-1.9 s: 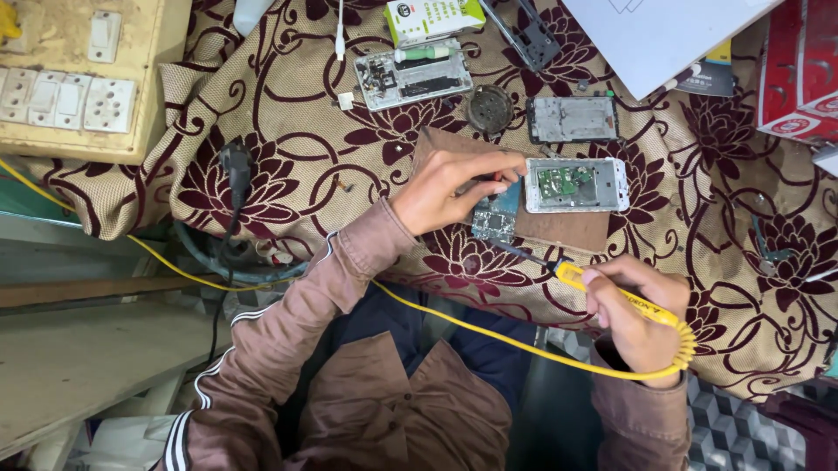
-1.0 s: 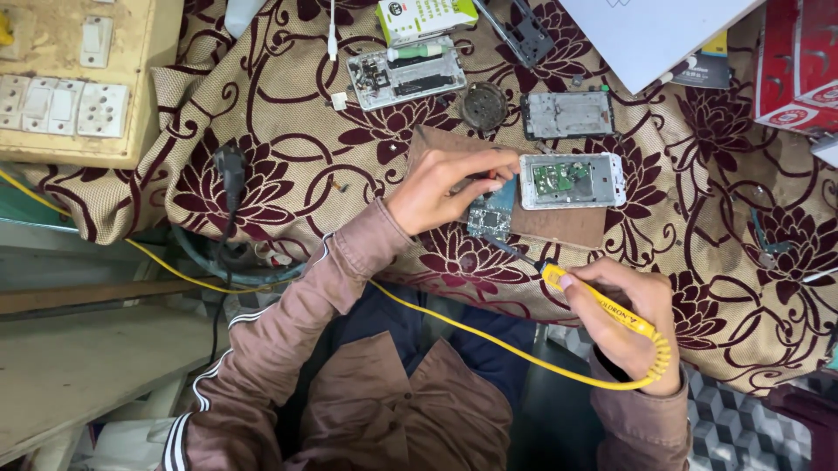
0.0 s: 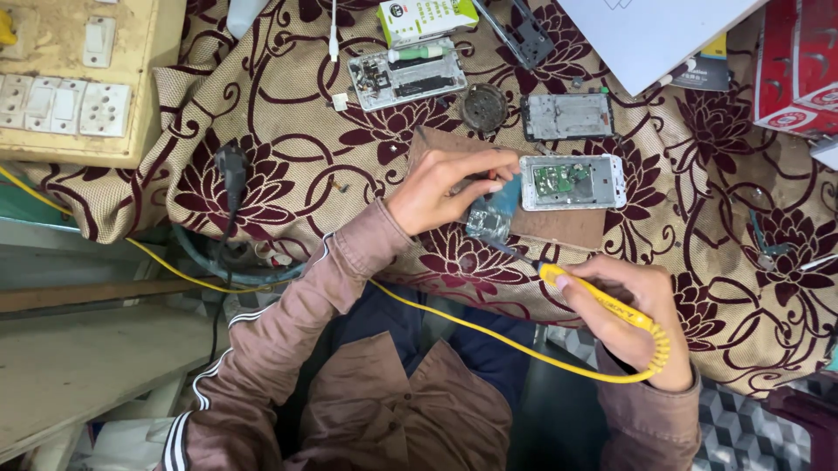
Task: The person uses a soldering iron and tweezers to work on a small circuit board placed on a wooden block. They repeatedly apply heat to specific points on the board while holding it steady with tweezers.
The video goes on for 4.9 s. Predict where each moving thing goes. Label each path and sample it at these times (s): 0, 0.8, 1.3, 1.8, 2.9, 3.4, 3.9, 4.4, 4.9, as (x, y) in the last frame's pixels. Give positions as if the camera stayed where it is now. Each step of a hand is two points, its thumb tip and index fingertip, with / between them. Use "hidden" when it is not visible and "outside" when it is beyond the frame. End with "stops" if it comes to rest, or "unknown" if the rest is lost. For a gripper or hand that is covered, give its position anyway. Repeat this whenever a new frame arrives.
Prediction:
yellow soldering iron: (571, 284) (589, 282) (595, 271) (594, 256) (599, 291) (583, 266) (591, 257) (586, 258) (581, 257)
blue circuit board: (492, 212) (503, 233) (499, 232) (503, 233) (501, 236) (492, 225) stops
white phone frame with green board: (572, 182) (572, 182) (572, 182) (572, 182) (572, 182) (566, 188) (563, 179) (565, 162) (563, 163)
small black-capped hand tool: hidden (515, 172) (513, 165) (522, 170) (528, 168) (500, 148) (493, 158) (505, 134) (505, 130)
left hand: (494, 190)/(515, 160) (508, 203)/(524, 187) (509, 198)/(521, 186) (508, 200)/(530, 183) (515, 202)/(537, 187) (502, 180)/(525, 157) (491, 173)/(517, 126) (511, 154)/(527, 96) (507, 151)/(525, 88)
right hand: (560, 289)/(554, 285) (585, 275)/(586, 279) (597, 262)/(595, 265) (598, 250)/(594, 253) (606, 289)/(602, 283) (587, 261)/(583, 263) (596, 251)/(594, 255) (591, 252)/(588, 253) (585, 254)/(583, 254)

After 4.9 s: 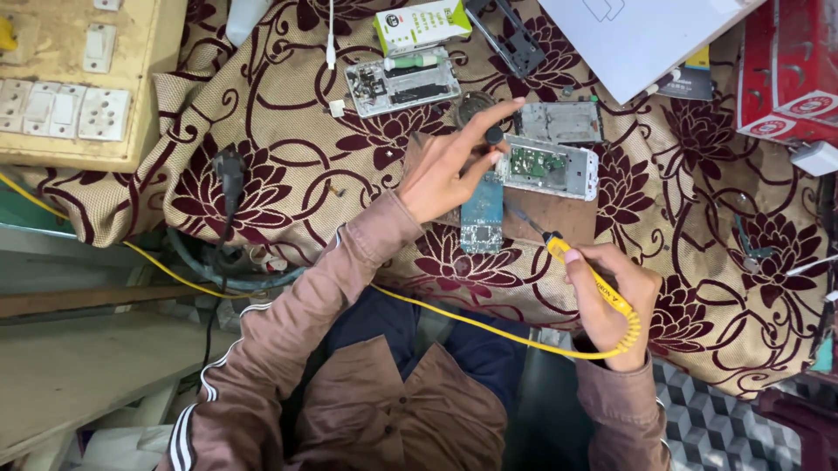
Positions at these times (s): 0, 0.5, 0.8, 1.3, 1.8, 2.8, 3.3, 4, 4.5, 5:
yellow soldering iron: (568, 259) (556, 256) (556, 255) (576, 288) (575, 283) (554, 302) (542, 300) (543, 301) (538, 313) (533, 319)
small black-capped hand tool: (494, 136) (487, 147) (486, 159) (467, 177) (481, 154) (490, 169) (492, 173) (476, 163) (477, 174) (475, 179)
left hand: (496, 157)/(512, 96) (488, 164)/(512, 108) (494, 171)/(503, 113) (478, 191)/(483, 168) (485, 176)/(504, 129) (493, 180)/(510, 153) (488, 191)/(508, 159) (480, 174)/(483, 140) (487, 189)/(478, 154) (486, 191)/(478, 160)
right hand: (572, 255)/(570, 256) (558, 251)/(560, 245) (553, 250)/(561, 244) (578, 287)/(578, 277) (579, 283)/(582, 273) (559, 300)/(557, 293) (544, 301)/(543, 295) (543, 303)/(545, 300) (540, 314)/(543, 306) (530, 315)/(533, 305)

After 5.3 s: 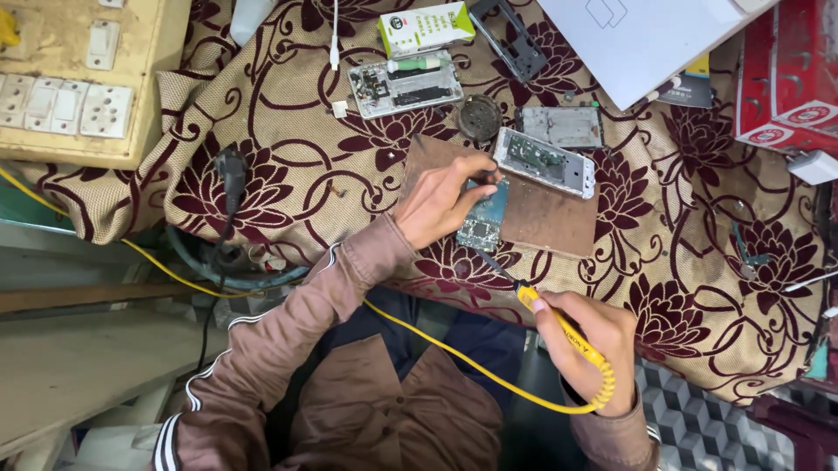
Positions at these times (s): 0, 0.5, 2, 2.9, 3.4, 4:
yellow soldering iron: (541, 309) (543, 301) (551, 284) (554, 287) (549, 286) (559, 284)
small black-capped hand tool: (477, 181) (477, 175) (487, 156) stops
right hand: (540, 307)/(543, 300) (541, 297)/(546, 292) (552, 281)/(552, 274) (555, 284)/(556, 280) (553, 284)/(552, 280) (561, 281)/(557, 277)

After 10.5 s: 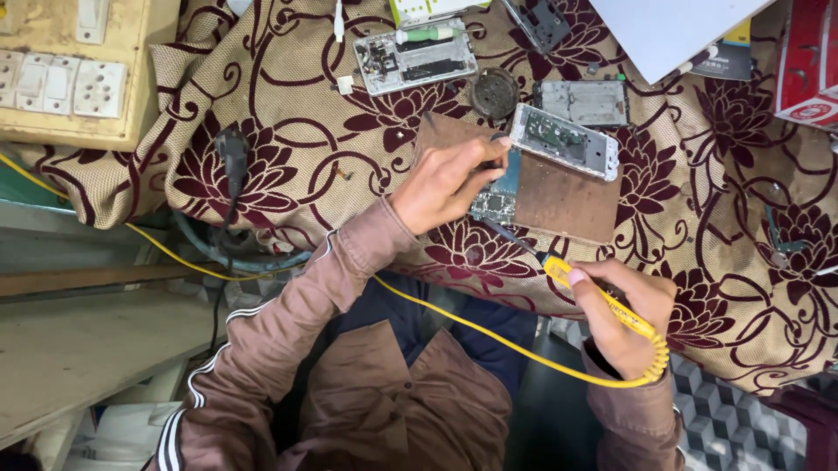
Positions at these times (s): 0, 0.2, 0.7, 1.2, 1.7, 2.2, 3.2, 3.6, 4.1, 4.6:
yellow soldering iron: (574, 280) (571, 278) (583, 270) (578, 270) (582, 269) (574, 271) (564, 282) (560, 272) (557, 283) (563, 288)
right hand: (578, 276)/(575, 273) (576, 274)/(574, 271) (588, 267)/(588, 261) (580, 269)/(581, 268) (591, 258)/(583, 279) (571, 273)/(574, 261) (565, 275)/(567, 277) (565, 269)/(565, 272) (560, 281)/(566, 278) (566, 286)/(568, 282)

